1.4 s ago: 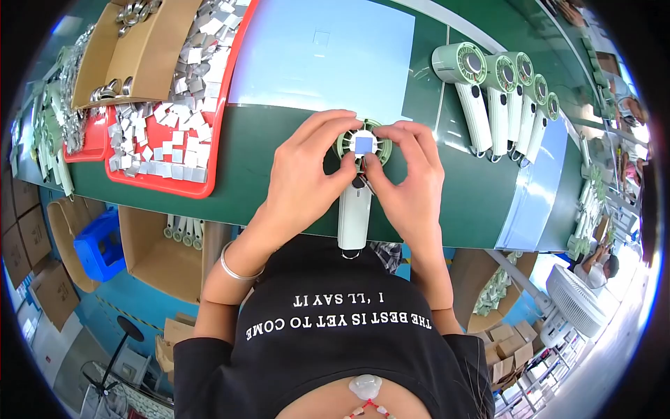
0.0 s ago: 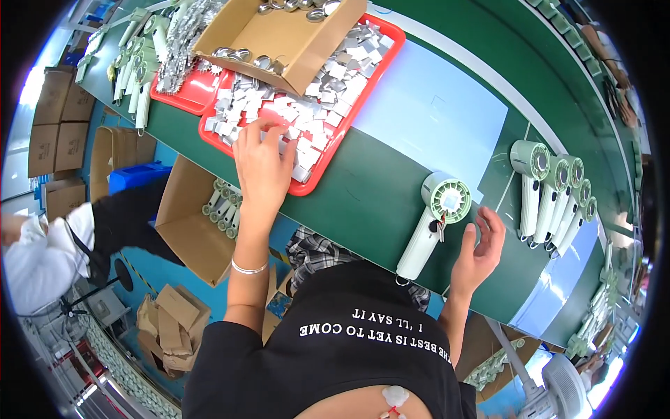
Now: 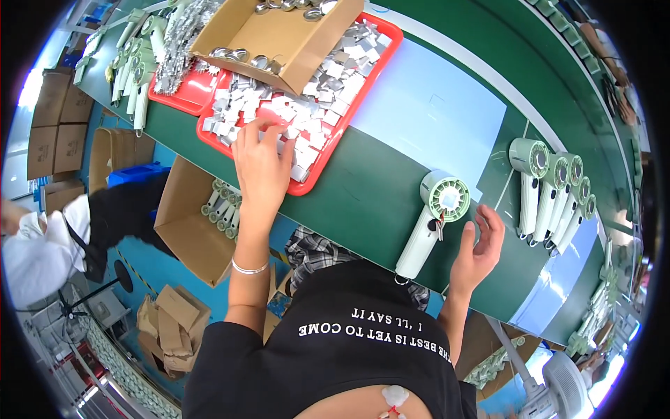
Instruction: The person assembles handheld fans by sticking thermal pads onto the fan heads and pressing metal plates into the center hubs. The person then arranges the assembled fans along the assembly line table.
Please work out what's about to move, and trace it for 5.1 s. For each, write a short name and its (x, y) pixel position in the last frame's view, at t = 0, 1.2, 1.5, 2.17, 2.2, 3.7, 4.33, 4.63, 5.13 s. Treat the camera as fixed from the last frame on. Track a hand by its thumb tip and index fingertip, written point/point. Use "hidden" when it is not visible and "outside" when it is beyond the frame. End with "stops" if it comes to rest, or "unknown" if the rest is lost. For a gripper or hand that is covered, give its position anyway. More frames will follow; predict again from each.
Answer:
square metal plate: hidden (439, 221) (452, 203) hidden hidden (447, 197) stops
left hand: (286, 140)/(280, 128) (432, 226)/(438, 173) (432, 216)/(453, 167) (433, 219)/(458, 174) (433, 219)/(458, 174) (436, 224)/(457, 175) (426, 221)/(446, 170) stops
right hand: (470, 226)/(483, 208) (439, 234)/(446, 223) (455, 215)/(461, 198) unknown

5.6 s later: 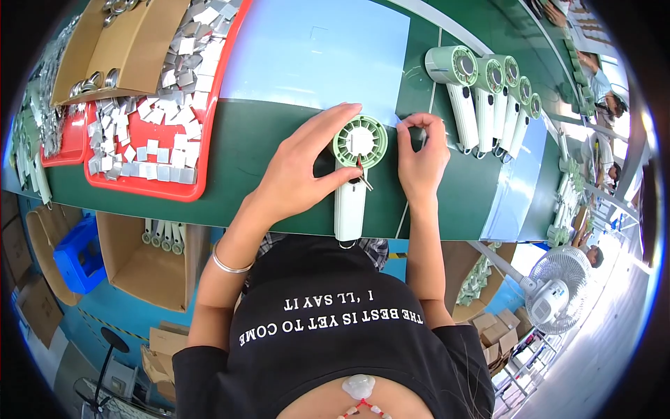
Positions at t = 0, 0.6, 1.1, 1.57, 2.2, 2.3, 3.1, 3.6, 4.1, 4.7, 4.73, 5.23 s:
blue square thermal pad: (395, 122) (375, 153) (359, 146) (360, 144) (361, 144) (360, 144) (361, 142) (361, 142) (361, 142) (361, 142) (361, 142) hidden
left hand: (354, 173)/(359, 108) (356, 173)/(360, 108) (356, 174)/(361, 109) (357, 174)/(362, 110) (358, 175)/(363, 110) (358, 175)/(363, 110) (356, 173)/(362, 109) (358, 172)/(359, 105) (359, 178)/(365, 161) (350, 164)/(350, 147) (351, 165)/(351, 143) (360, 172)/(355, 110)
right hand: (400, 128)/(411, 121) (384, 157)/(401, 143) (369, 149)/(387, 138) (371, 145)/(388, 132) (373, 142)/(389, 130) (373, 142)/(388, 129) (381, 169)/(399, 141) (376, 184)/(383, 175) (376, 169)/(391, 153) (370, 165)/(374, 153) (370, 164)/(375, 152) (373, 153)/(373, 136)

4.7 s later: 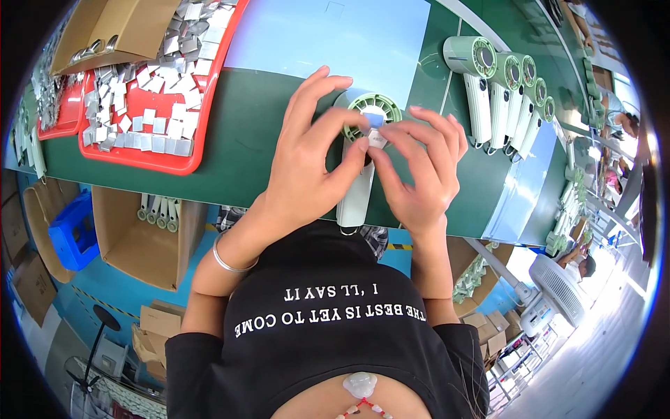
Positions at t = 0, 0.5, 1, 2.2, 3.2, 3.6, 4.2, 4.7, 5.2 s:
left hand: (359, 146)/(361, 122) (367, 155)/(368, 89) (370, 154)/(370, 88) (366, 149)/(364, 92) (368, 153)/(365, 89) (353, 156)/(349, 94) stops
right hand: (378, 147)/(385, 135) (382, 136)/(384, 117) (384, 134)/(385, 113) (374, 127)/(392, 134) (376, 136)/(378, 120) (425, 105)/(432, 98) (426, 22)/(436, 11) (430, 10)/(429, 11) (426, 9)/(424, 12)

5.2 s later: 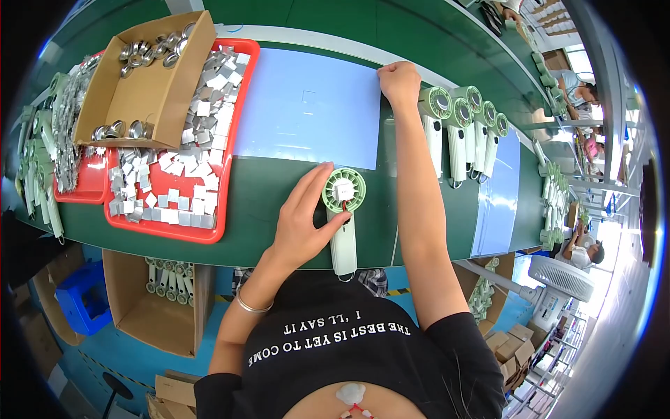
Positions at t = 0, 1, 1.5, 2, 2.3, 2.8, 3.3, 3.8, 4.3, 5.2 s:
blue square thermal pad: (377, 73) (383, 113) (351, 194) (347, 192) stops
right hand: (381, 72)/(380, 75) (385, 114)/(394, 107) (356, 198)/(371, 193) (354, 194)/(367, 195) (354, 193)/(369, 194) (355, 194)/(371, 195) (352, 195)/(356, 193) (350, 200)/(355, 177) (364, 199)/(370, 176) (363, 197)/(365, 171)

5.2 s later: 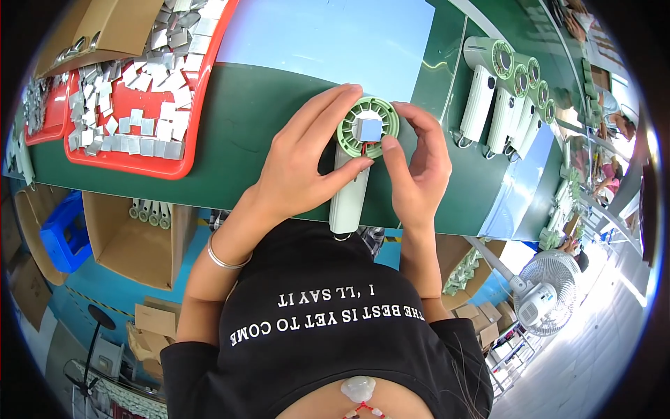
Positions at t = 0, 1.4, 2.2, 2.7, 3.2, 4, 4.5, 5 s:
mint green handheld fan: (354, 170) (352, 165) (352, 165) (352, 165) (352, 165) (356, 169) (352, 168) (392, 155)
round silver metal cap: hidden hidden hidden (396, 239) (397, 156) (353, 130) (369, 131) (446, 141)
left hand: (363, 158)/(361, 90) (154, 83)/(151, 87) (99, 35)/(98, 27) (340, 171)/(356, 167) (360, 174)/(352, 88) (370, 152)/(370, 88) (361, 150)/(356, 87) (389, 145)/(376, 68)
right hand: (387, 140)/(397, 107) (420, 124)/(414, 129) (428, 124)/(423, 125) (384, 202)/(375, 160) (386, 168)/(400, 134) (373, 144)/(381, 115) (361, 143)/(370, 117) (357, 193)/(411, 136)

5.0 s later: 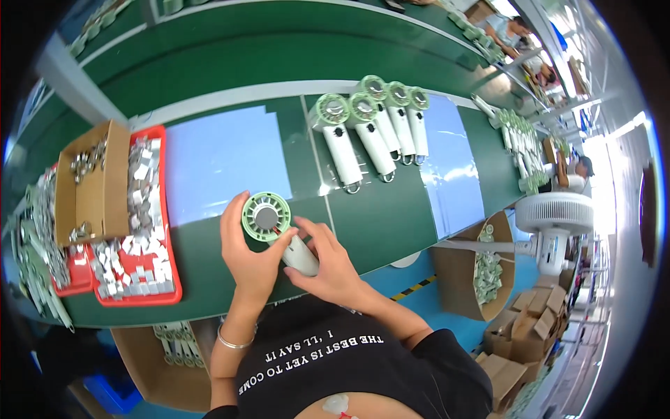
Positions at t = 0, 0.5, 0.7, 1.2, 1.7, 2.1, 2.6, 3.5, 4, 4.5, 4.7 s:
mint green handheld fan: (285, 237) (453, 136) (437, 129) stops
round silver metal cap: (266, 218) (463, 118) (445, 111) (441, 108) stops
mint green handheld fan: (485, 107) (485, 107) (485, 107) (485, 107) (472, 116) (474, 120) (398, 176) (258, 237) (274, 229) stops
left hand: (288, 231)/(245, 193) (267, 275)/(250, 244) (263, 284)/(250, 255) (266, 282)/(255, 259) (264, 296)/(255, 271) (280, 274)/(269, 251) (284, 266)/(276, 248) (292, 282)/(266, 261) (306, 269)/(281, 240) (203, 265)/(185, 258) (73, 255)/(61, 259)
right hand: (290, 272)/(300, 215) (436, 152)/(452, 140) (423, 141)/(437, 132) (456, 121)/(467, 119) (471, 122)/(481, 110) (472, 122)/(475, 111) (386, 197)/(394, 157) (279, 222)/(266, 194) (286, 226)/(280, 214) (289, 236)/(282, 227) (294, 235)/(288, 224)

